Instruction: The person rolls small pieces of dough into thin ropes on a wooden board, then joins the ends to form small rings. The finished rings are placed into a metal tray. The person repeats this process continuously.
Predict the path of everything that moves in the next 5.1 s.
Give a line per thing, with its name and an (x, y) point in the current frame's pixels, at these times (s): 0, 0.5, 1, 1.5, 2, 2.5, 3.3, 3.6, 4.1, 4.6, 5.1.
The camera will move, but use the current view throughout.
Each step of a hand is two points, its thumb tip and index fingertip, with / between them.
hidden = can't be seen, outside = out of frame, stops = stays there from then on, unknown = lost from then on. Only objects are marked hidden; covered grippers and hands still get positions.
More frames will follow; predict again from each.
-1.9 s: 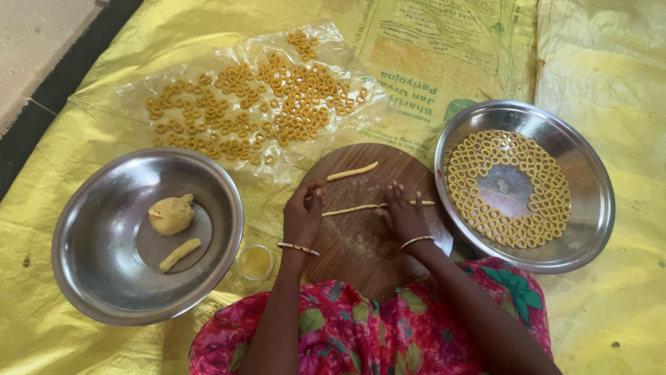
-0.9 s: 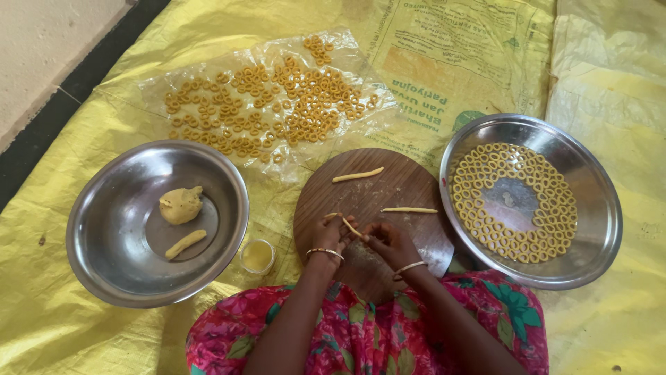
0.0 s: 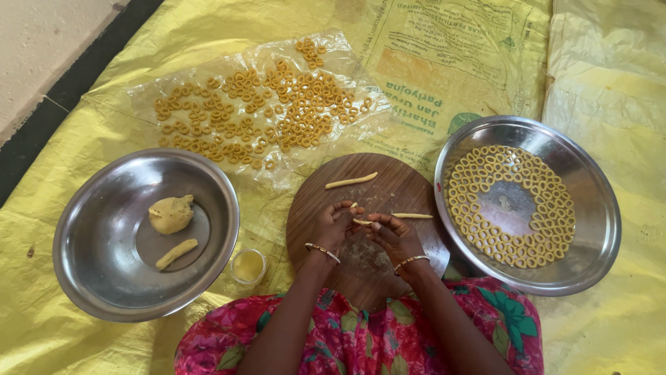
small dough ring piece: (360, 221) (356, 215) (350, 211) (356, 214) (360, 214) (371, 218) (357, 227) stops
left hand: (353, 209)/(350, 204) (367, 223)/(342, 192) (362, 220)/(343, 191) (364, 218)/(361, 210) (370, 222)/(363, 201) (359, 212)/(354, 204) (349, 211)/(349, 210) (357, 216)/(358, 211) (360, 217)/(362, 216) (361, 222)/(359, 216) (362, 223)/(358, 214)
right hand: (377, 225)/(371, 219) (372, 225)/(370, 221) (382, 225)/(377, 222) (397, 221)/(396, 216) (374, 227)/(369, 215) (376, 223)/(372, 216) (372, 228)/(367, 224) (372, 225)/(370, 218) (372, 226)/(369, 219) (382, 219)/(380, 212) (368, 230)/(367, 221)

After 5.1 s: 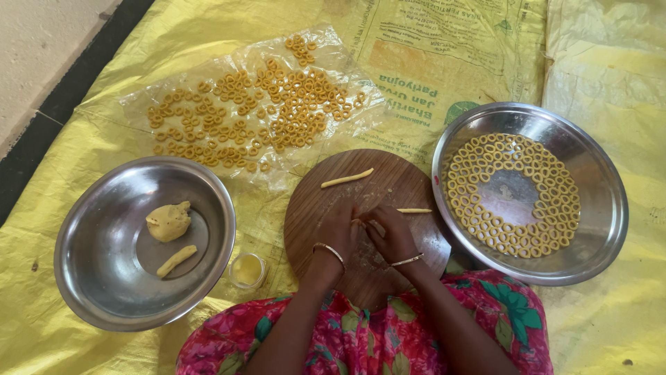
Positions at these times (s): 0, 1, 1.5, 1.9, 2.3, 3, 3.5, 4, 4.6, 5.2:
small dough ring piece: (358, 220) (357, 217) (353, 217) (359, 218) (361, 220) (360, 220) (341, 217) hidden hidden hidden
small dough ring piece: hidden hidden (370, 238) (372, 236) (375, 235) (374, 231) (380, 212) (357, 212) (367, 215) (364, 218)
left hand: (358, 219)/(354, 211) (357, 219)/(353, 209) (350, 211)/(351, 207) (352, 212)/(357, 209) (357, 216)/(357, 213) (354, 214)/(353, 209) (340, 216)/(338, 212) (345, 208)/(353, 210) (353, 207)/(351, 206) (358, 210)/(358, 212)
right hand: (364, 226)/(364, 217) (365, 222)/(367, 216) (368, 220)/(362, 219) (366, 217)/(366, 216) (369, 216)/(367, 213) (373, 215)/(367, 212) (394, 204)/(391, 198) (370, 225)/(367, 218) (377, 214)/(377, 207) (374, 217)/(370, 209)

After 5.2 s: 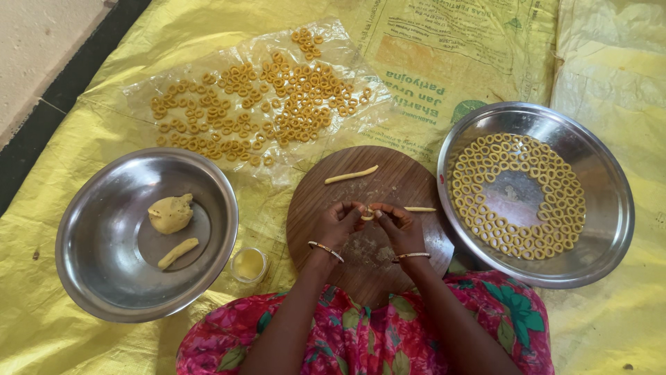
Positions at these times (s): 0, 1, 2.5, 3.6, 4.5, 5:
left hand: (362, 207)/(362, 208) (363, 214)/(364, 209) (361, 209)/(362, 206) (365, 211)/(361, 203) (365, 217)/(365, 209) (380, 215)/(376, 206)
right hand: (378, 214)/(373, 206) (383, 212)/(376, 209) (377, 217)/(373, 210) (379, 217)/(374, 209) (376, 219)/(372, 216) (495, 175)/(500, 170)

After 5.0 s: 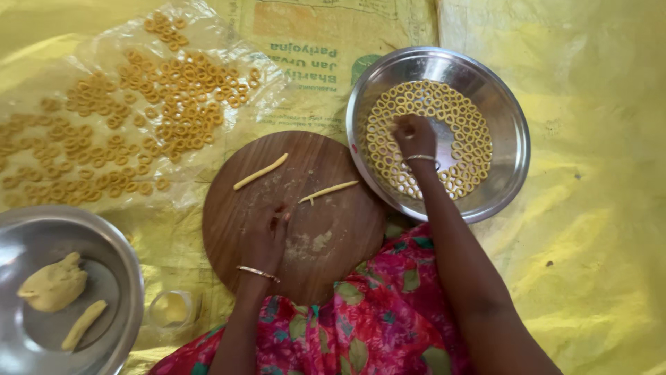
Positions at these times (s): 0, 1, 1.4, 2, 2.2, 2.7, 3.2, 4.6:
left hand: (286, 215)/(280, 205) (286, 214)/(282, 204) (285, 216)/(283, 206) (284, 217)/(282, 207) (284, 217)/(282, 207) (285, 217)/(283, 208) (285, 216)/(283, 208) (267, 209)/(256, 203)
right hand: (392, 133)/(395, 127) (406, 139)/(410, 136) (410, 139)/(412, 136) (405, 144)/(407, 142) (403, 144)/(405, 143) (405, 145)/(403, 143) (406, 142)/(404, 142) (294, 204)/(290, 196)

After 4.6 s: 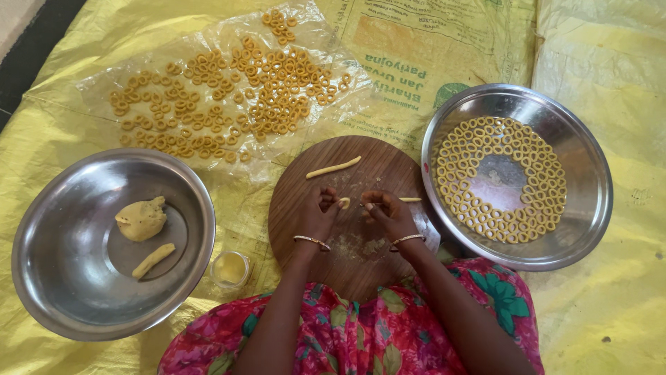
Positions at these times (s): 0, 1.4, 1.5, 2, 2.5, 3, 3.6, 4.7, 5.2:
small dough ring piece: (343, 203) (356, 205) (357, 203) (357, 206) (355, 202) (361, 195) (478, 193) hidden hidden
left hand: (342, 203)/(334, 196) (355, 205)/(353, 199) (354, 204)/(352, 199) (351, 201)/(351, 196) (348, 197)/(350, 194) (352, 201)/(348, 187) (349, 202)/(351, 197) (350, 197)/(351, 193) (340, 193)/(342, 189)
right hand: (369, 205)/(365, 197) (362, 207)/(365, 189) (364, 204)/(366, 192) (364, 204)/(363, 197) (366, 201)/(360, 194) (377, 193)/(379, 185) (484, 190)/(488, 190) (486, 184)/(489, 182) (451, 172)/(450, 168)

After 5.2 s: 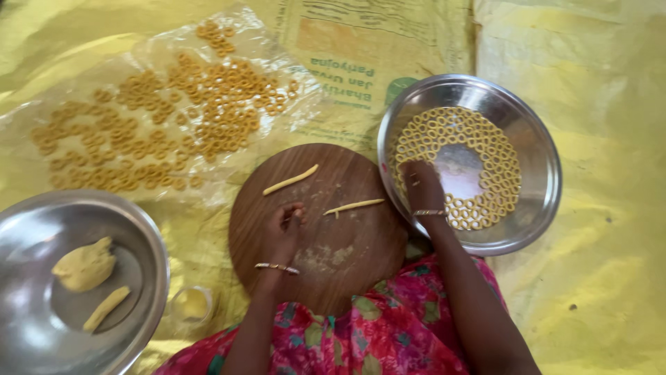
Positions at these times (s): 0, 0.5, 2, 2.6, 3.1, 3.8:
thin dough rope: (354, 205) (345, 208) (308, 226) (301, 219) (297, 228) (296, 227)
left hand: (298, 211)/(300, 206) (296, 204)/(298, 199) (268, 200)/(271, 194) (260, 201)/(264, 194) (246, 204)/(251, 196) (245, 202)/(249, 194)
right hand: (407, 174)/(406, 169) (333, 210)/(340, 208) (331, 211)/(333, 205) (312, 231)/(320, 197) (329, 239)/(332, 205) (311, 249)/(315, 214)

